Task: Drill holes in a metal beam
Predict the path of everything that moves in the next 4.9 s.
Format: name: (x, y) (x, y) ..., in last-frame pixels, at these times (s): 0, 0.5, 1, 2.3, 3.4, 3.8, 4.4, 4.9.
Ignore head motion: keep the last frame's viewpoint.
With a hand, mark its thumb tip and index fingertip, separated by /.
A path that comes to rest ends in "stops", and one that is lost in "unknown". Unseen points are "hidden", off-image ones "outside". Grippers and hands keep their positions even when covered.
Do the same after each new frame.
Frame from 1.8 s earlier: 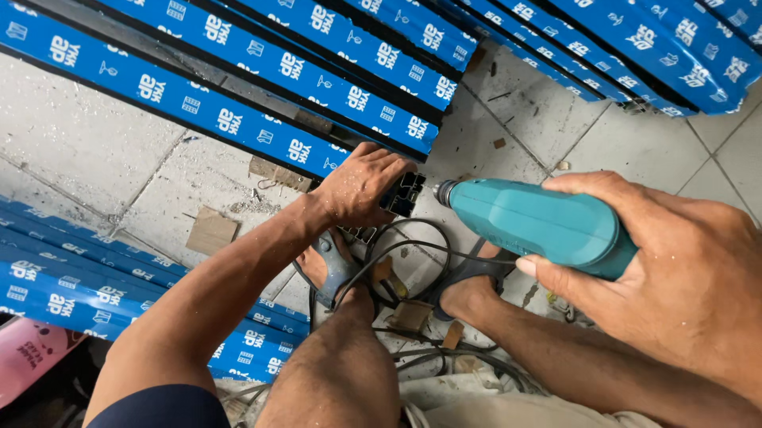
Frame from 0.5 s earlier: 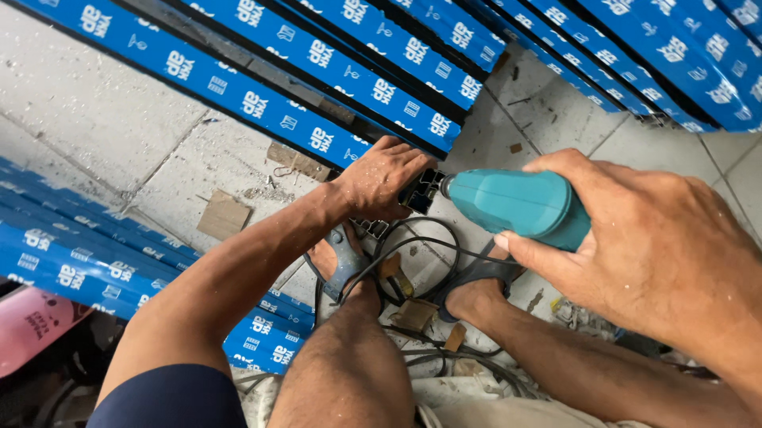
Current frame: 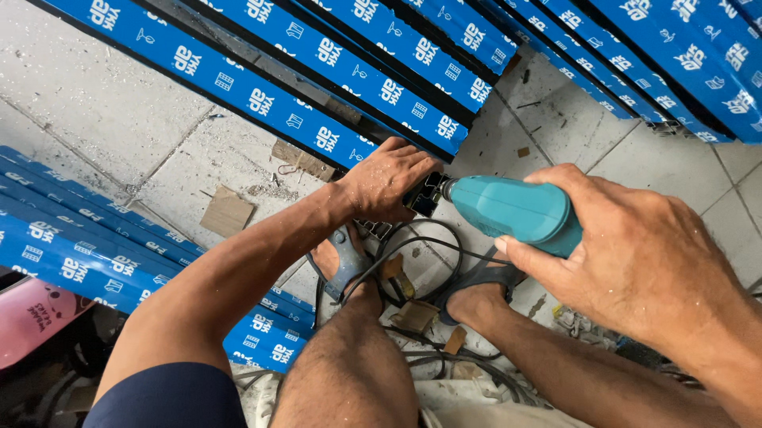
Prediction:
teal electric drill: (514, 210) (511, 211) (512, 212) (512, 215) (511, 214) (512, 213) (499, 208) (547, 220)
right hand: (514, 250)/(542, 182) (511, 248)/(542, 180) (511, 250)/(540, 182) (510, 252)/(537, 190) (509, 254)/(529, 194) (510, 252)/(530, 195) (499, 247)/(515, 196) (544, 257)/(565, 187)

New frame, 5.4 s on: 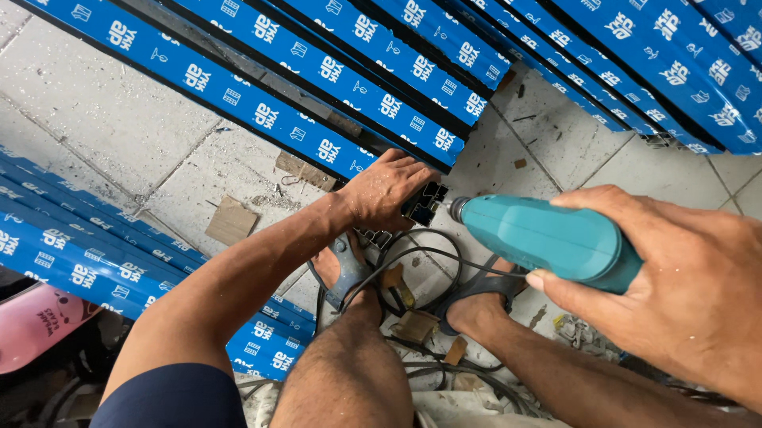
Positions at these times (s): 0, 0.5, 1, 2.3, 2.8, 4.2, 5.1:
teal electric drill: (545, 238) (518, 241) (511, 240) (467, 235) (467, 235) (461, 229) (638, 313)
right hand: (537, 270)/(561, 205) (518, 280)/(536, 204) (512, 279)/(529, 205) (469, 274)/(486, 218) (469, 273)/(486, 222) (460, 270)/(473, 217) (629, 349)/(655, 279)

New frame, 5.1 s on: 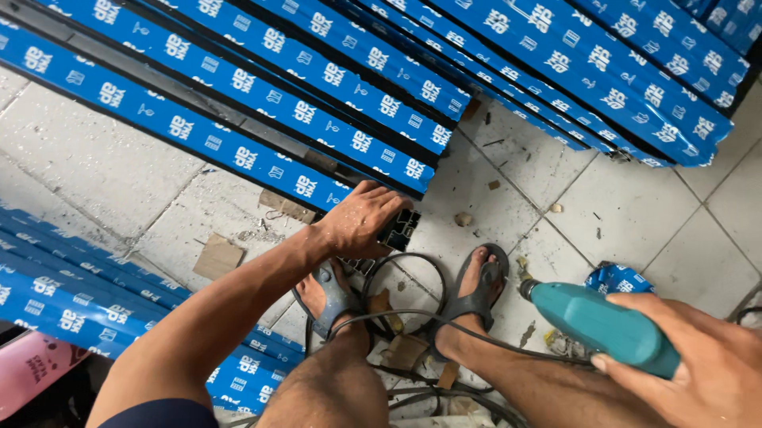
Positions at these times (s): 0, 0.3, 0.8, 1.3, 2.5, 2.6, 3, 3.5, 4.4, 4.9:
teal electric drill: (601, 326) (603, 331) (603, 329) (604, 332) (604, 335) (604, 334) (599, 337) (595, 336) stops
short black hollow metal beam: (399, 228) (398, 228) (408, 188) (411, 177) (404, 183) (404, 182) (418, 182) (418, 180) (419, 181) (423, 176)
left hand: (389, 251)/(411, 207) (394, 252)/(411, 209) (407, 210)/(419, 164) (410, 202)/(416, 154) (403, 210)/(409, 158) (403, 214)/(408, 156) (408, 206)/(429, 159) (413, 210)/(428, 156) (412, 208)/(435, 160) (420, 201)/(439, 154)
right hand: (597, 362)/(613, 292) (598, 369)/(610, 292) (596, 373)/(611, 285) (599, 371)/(614, 290) (601, 370)/(612, 294) (601, 371)/(614, 295) (594, 377)/(605, 295) (590, 373)/(601, 293) (592, 380)/(602, 296) (591, 382)/(599, 296)

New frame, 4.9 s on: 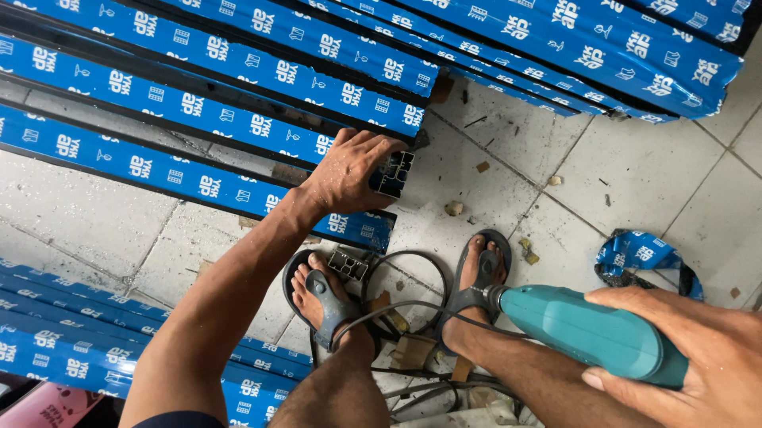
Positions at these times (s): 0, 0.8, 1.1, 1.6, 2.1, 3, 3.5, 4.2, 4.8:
right hand: (589, 378)/(590, 283) (587, 379)/(593, 284) (584, 379)/(593, 286) (584, 377)/(592, 286) (582, 383)/(590, 285) (582, 380)/(589, 285) (582, 380)/(591, 290) (579, 382)/(590, 286) (582, 393)/(590, 293)

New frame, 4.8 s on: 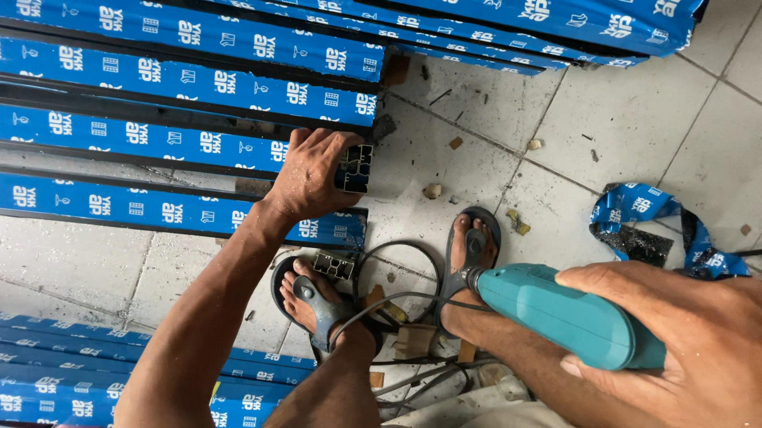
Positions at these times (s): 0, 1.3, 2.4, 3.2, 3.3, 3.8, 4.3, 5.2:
teal electric drill: (567, 314) (446, 213) (338, 189) stops
right hand: (567, 371)/(564, 266) (450, 261)/(450, 166) (343, 231)/(357, 165) (341, 225)/(361, 163) (339, 225)/(361, 164) (339, 224)/(358, 163) (347, 225)/(359, 162) (347, 223)/(350, 157)

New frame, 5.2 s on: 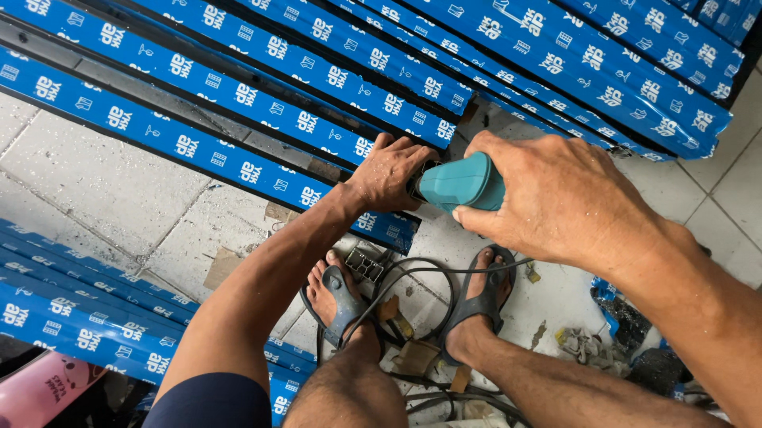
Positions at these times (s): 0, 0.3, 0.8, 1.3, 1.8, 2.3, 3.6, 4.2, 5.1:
teal electric drill: (460, 184) (459, 185) (460, 185) (460, 185) (460, 184) (461, 184) (508, 184) (582, 159) (548, 163)
right hand: (465, 214)/(474, 164) (462, 215)/(471, 160) (462, 215)/(472, 159) (465, 215)/(470, 156) (467, 215)/(470, 156) (469, 212)/(474, 165) (507, 226)/(526, 181) (582, 185)/(594, 146) (545, 200)/(562, 151)

